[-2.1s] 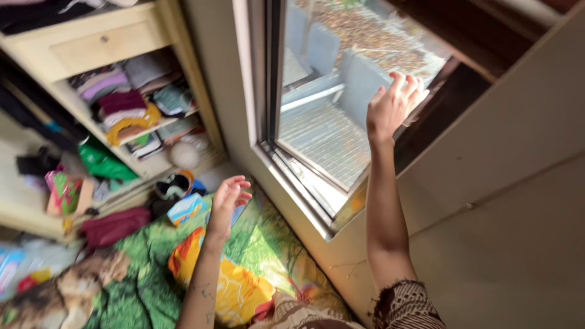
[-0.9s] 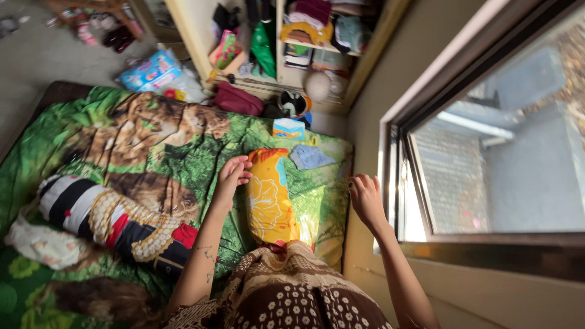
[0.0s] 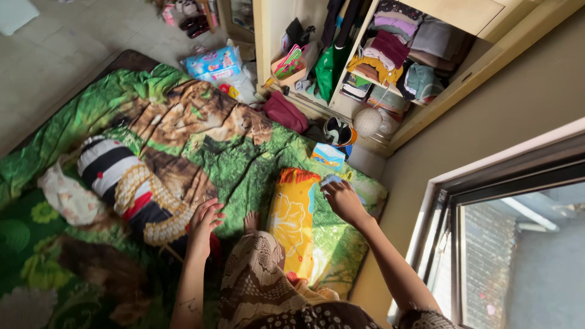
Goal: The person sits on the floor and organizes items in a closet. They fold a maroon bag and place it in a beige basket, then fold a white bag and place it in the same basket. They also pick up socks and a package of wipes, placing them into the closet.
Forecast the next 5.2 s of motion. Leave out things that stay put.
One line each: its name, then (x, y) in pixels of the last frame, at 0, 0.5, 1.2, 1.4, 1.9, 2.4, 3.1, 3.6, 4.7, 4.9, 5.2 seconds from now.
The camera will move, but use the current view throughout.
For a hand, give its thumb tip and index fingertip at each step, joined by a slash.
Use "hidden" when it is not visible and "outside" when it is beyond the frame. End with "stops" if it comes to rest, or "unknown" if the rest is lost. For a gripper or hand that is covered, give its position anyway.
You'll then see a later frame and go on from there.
white child's helmet with orange visor: (340, 133) (340, 133) (340, 133) (340, 133) (340, 133) (340, 133) (340, 133) (356, 136) (334, 105) stops
left hand: (212, 206)/(216, 200) (209, 109)/(215, 108) (243, 57)/(247, 59) (263, 42)/(267, 44) (302, 34)/(305, 38) (313, 50)/(315, 53) (317, 88)/(319, 90) (319, 96)/(320, 98) (324, 80)/(330, 91) (327, 84)/(332, 92) (326, 87)/(331, 93)
right hand: (325, 196)/(323, 190) (336, 135)/(336, 130) (351, 99)/(350, 97) (357, 86)/(356, 85) (356, 69)/(356, 69) (344, 68)/(344, 69) (338, 111)/(351, 106) (340, 129)/(341, 130) (350, 112)/(351, 107) (356, 112)/(354, 108) (350, 111)/(355, 114)

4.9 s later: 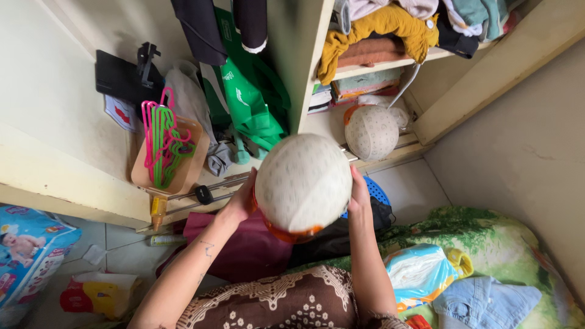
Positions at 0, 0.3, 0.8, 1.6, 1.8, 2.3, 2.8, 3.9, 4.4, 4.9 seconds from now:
white child's helmet with orange visor: (303, 186) (297, 176) (334, 149) (326, 125) stops
white child's helmet with orange visor: (371, 133) (371, 133) (371, 133) (371, 133) (371, 133) (371, 133) (374, 137) (395, 130) (342, 196) (316, 189)
left hand: (252, 169)/(273, 172) (255, 174)/(269, 173) (306, 159)/(312, 160) (285, 173)/(289, 171) (278, 179)/(282, 177) (278, 177)/(281, 173) (273, 174)/(274, 168) (273, 175)/(277, 168) (299, 182)/(311, 177) (273, 184)/(296, 178)
right hand: (353, 165)/(337, 160) (348, 177)/(348, 167) (366, 168)/(355, 162) (352, 138)/(344, 140) (347, 137)/(338, 139) (346, 136)/(343, 144) (387, 161)/(364, 159) (425, 140)/(419, 137) (371, 146)/(363, 150) (363, 171)/(343, 169)

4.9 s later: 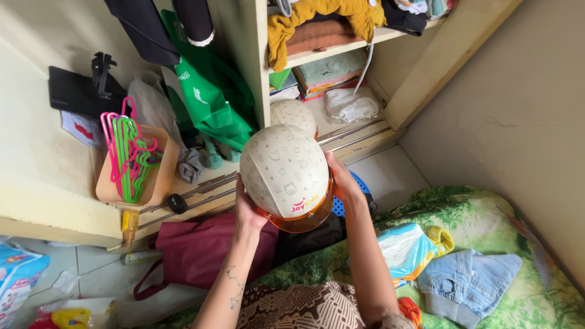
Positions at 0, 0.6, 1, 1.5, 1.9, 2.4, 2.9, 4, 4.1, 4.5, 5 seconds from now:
white child's helmet with orange visor: (286, 176) (319, 151) (313, 102) (296, 112) (288, 107) (284, 101) (290, 114) stops
bright green fabric bag: (215, 99) (215, 99) (215, 99) (215, 99) (215, 99) (215, 99) (215, 99) (202, 81) (204, 92) (191, 134) (191, 134)
left hand: (239, 175)/(264, 167) (266, 167)/(290, 161) (244, 164)/(258, 156) (235, 167)/(248, 162) (232, 168)/(245, 163) (228, 170)/(240, 164) (209, 178)/(217, 169) (189, 185)/(197, 175) (187, 187)/(194, 176) (171, 204)/(178, 196) (160, 235)/(157, 232)
right hand: (330, 152)/(312, 153) (367, 161)/(352, 150) (354, 111)/(341, 101) (328, 112)/(315, 105) (311, 108)/(318, 97) (282, 113)/(294, 93) (203, 143)/(188, 130) (235, 133)/(225, 117) (235, 144)/(225, 131) (243, 221)/(237, 204) (246, 224)/(240, 219)

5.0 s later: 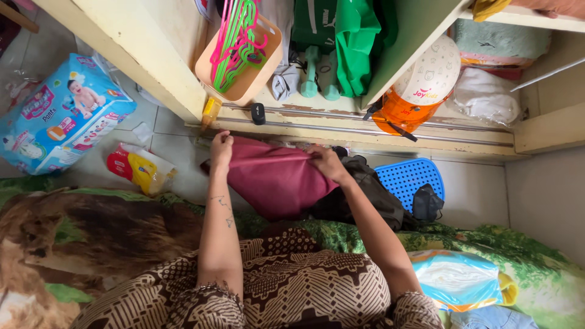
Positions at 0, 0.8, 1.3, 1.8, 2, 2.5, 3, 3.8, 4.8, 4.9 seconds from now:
maroon tote bag: (274, 177) (309, 196) (331, 222) (339, 213) (340, 210) (352, 196) (349, 197) (352, 215) (333, 146) (333, 146)
left hand: (233, 131)/(230, 126) (287, 101)/(293, 89) (351, 71)/(367, 25) (275, 155)/(303, 113) (286, 139)/(288, 132) (325, 159)/(334, 143) (330, 152)/(341, 109) (328, 95)/(323, 85) (330, 77)/(329, 72) (331, 68)/(334, 65)
right hand: (310, 161)/(307, 154) (386, 153)/(393, 140) (376, 144)/(374, 139) (389, 223)/(367, 206) (390, 215)/(375, 194) (345, 156)/(366, 132) (329, 216)/(328, 207) (334, 167)/(323, 154) (315, 131)/(317, 121) (314, 132)/(316, 123)

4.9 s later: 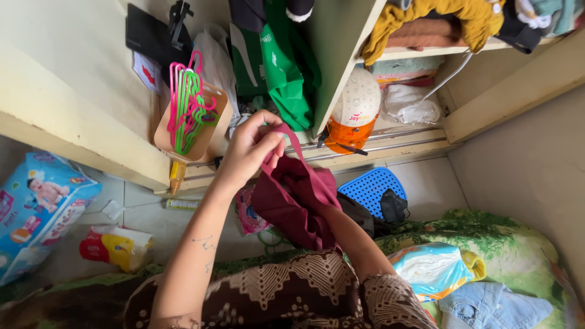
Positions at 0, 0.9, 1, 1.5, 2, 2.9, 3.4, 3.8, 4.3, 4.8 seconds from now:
maroon tote bag: (294, 201) (330, 234) (340, 218) (321, 184) (301, 118) (238, 156) (259, 166) (295, 171) (295, 171) (282, 196)
bundle of colorful clothes: hidden hidden hidden (401, 183) (545, 48) outside outside stops
left hand: (280, 134)/(282, 131) (254, 119)/(279, 116) (252, 130)/(280, 110) (244, 132)/(242, 130) (202, 105)/(208, 97) (162, 143)/(178, 130) (197, 132)/(209, 127) (178, 122)/(179, 122) (262, 170)/(256, 162) (230, 202)/(239, 183)
right hand: (282, 177)/(282, 168) (341, 218)/(326, 201) (362, 201)/(348, 186) (381, 192)/(377, 158) (551, 93)/(576, 65) (427, 4)/outside (341, 164)/(346, 104) (336, 128)/(335, 130) (336, 137)/(341, 140) (340, 197)/(338, 183)

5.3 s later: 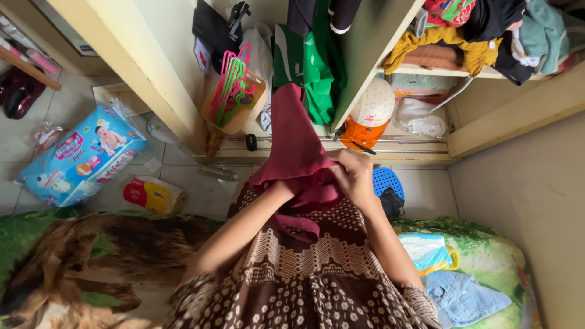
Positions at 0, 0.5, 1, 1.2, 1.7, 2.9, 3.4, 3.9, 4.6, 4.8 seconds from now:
maroon tote bag: (297, 155) (310, 157) (337, 153) (338, 149) (332, 161) (258, 113) (313, 155) (333, 141) (319, 158) (303, 140)
gold medals with red ribbons: hidden hidden (257, 130) (230, 113) (228, 121) hidden (228, 118) (228, 118) (228, 118) hidden
left hand: (320, 172)/(314, 167) (317, 180)/(319, 169) (242, 136)/(245, 130) (216, 119)/(217, 113) (234, 133)/(230, 121) (236, 88)/(245, 78) (234, 131)/(265, 137) (270, 131)/(274, 131) (323, 118)/(321, 99) (280, 87)/(275, 75)
right hand: (328, 165)/(328, 157) (358, 147)/(356, 139) (400, 140)/(400, 135) (398, 141)/(398, 137) (382, 155)/(384, 150) (323, 173)/(328, 150) (371, 130)/(374, 120) (393, 124)/(391, 116) (311, 113)/(310, 90) (337, 154)/(343, 117)

